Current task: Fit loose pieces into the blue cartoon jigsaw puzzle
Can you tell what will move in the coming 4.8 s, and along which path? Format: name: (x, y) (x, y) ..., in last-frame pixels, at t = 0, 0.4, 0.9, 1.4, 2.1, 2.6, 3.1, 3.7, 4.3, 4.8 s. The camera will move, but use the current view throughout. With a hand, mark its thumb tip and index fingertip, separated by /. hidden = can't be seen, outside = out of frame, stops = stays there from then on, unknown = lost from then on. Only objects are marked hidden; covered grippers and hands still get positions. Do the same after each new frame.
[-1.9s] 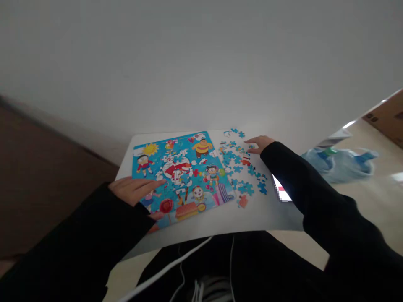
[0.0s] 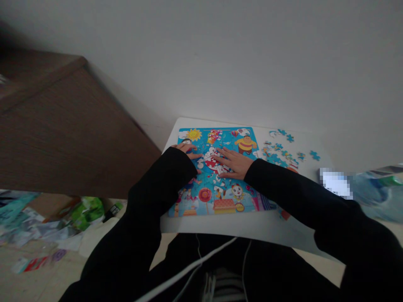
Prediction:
blue jigsaw piece: (290, 138) (290, 138) (290, 138) (290, 138) (290, 138) (290, 138) (290, 138) (290, 138) (287, 135) (252, 130)
left hand: (200, 168)/(201, 154) (201, 158)/(201, 156) (204, 157)/(201, 157) (204, 158)/(200, 157) (204, 159)/(200, 158) (203, 159)/(198, 158) (203, 159)/(200, 149) (197, 185)/(205, 158) (236, 164)/(241, 144) (248, 152)/(247, 139)
right hand: (218, 178)/(212, 156) (217, 154)/(213, 144) (220, 141)/(216, 135) (239, 153)/(235, 146) (248, 152)/(241, 144) (249, 151)/(241, 144) (302, 130)/(297, 123) (305, 141)/(300, 138) (283, 140)/(283, 135) (249, 132)/(249, 131)

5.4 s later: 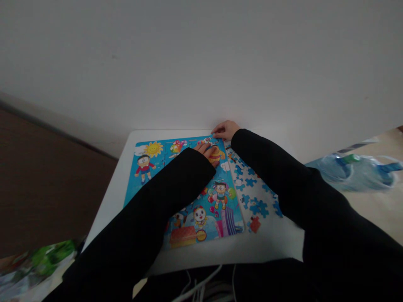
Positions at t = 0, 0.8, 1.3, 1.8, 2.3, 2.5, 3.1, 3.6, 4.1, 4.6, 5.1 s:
blue jigsaw piece: (212, 137) (214, 137) (216, 171) (216, 171) (219, 172) (217, 176) (211, 170) (215, 174) (221, 179) (196, 244) (155, 213)
left hand: (218, 161)/(214, 147) (218, 161)/(214, 146) (217, 159)/(215, 146) (215, 156)/(214, 147) (219, 185)/(219, 177) (216, 196)/(218, 180) (216, 190)/(216, 181) (216, 192)/(216, 184) unknown
right hand: (213, 137)/(210, 135) (215, 138)/(213, 134) (220, 174)/(217, 172) (218, 173)/(214, 170) (218, 173)/(214, 171) (221, 176)/(217, 173) (217, 169)/(210, 169) (224, 172)/(216, 173) (226, 178)/(221, 176) (212, 233)/(202, 223) (158, 215)/(161, 207)

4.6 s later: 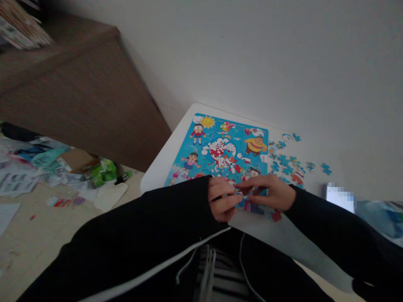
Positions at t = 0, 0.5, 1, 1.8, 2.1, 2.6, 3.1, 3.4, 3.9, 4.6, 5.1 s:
blue jigsaw piece: (240, 192) (212, 161) (204, 150) (202, 153) (202, 154) (202, 151) (200, 150) (197, 150) (202, 147) (201, 148) (204, 152)
left hand: (239, 207)/(243, 199) (209, 188)/(207, 180) (203, 176)/(201, 164) (207, 176)/(203, 158) stops
right hand: (244, 197)/(234, 188) (208, 166)/(208, 163) (205, 151)/(202, 147) (204, 154)/(202, 151) (204, 156)/(201, 152) (204, 150)/(201, 148) (203, 149)/(199, 151) (199, 150)/(193, 151) (204, 148)/(201, 145) (202, 149)/(201, 146) (205, 153)/(204, 150)

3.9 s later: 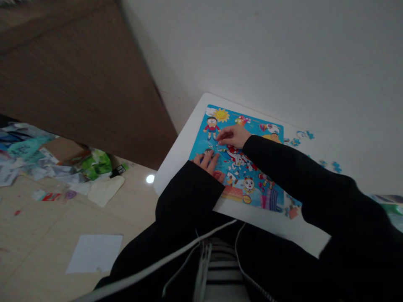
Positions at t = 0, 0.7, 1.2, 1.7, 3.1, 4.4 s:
blue jigsaw piece: (216, 143) (215, 143) (218, 148) (217, 150) (275, 128) (275, 125)
left hand: (223, 173)/(217, 154) (223, 173)/(217, 155) (223, 172)/(217, 153) (222, 173)/(218, 156) (216, 170)/(215, 155) (215, 170)/(215, 155)
right hand: (218, 143)/(216, 140) (216, 144)/(214, 141) (220, 149)/(217, 146) (219, 150)/(215, 146) (277, 131)/(273, 126) (278, 128)/(268, 128)

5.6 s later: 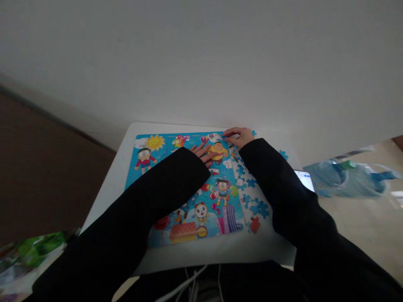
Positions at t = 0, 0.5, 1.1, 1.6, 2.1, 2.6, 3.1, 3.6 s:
blue jigsaw piece: (224, 138) (220, 136) (222, 137) (215, 169) (217, 171) (215, 171) (215, 171) (227, 180)
right hand: (225, 139)/(222, 137) (223, 136)/(217, 133) (221, 140)/(220, 134) (221, 170)/(215, 171) (222, 167)/(214, 168) (219, 169)/(213, 176) (218, 169)/(212, 172) (228, 182)/(227, 180)

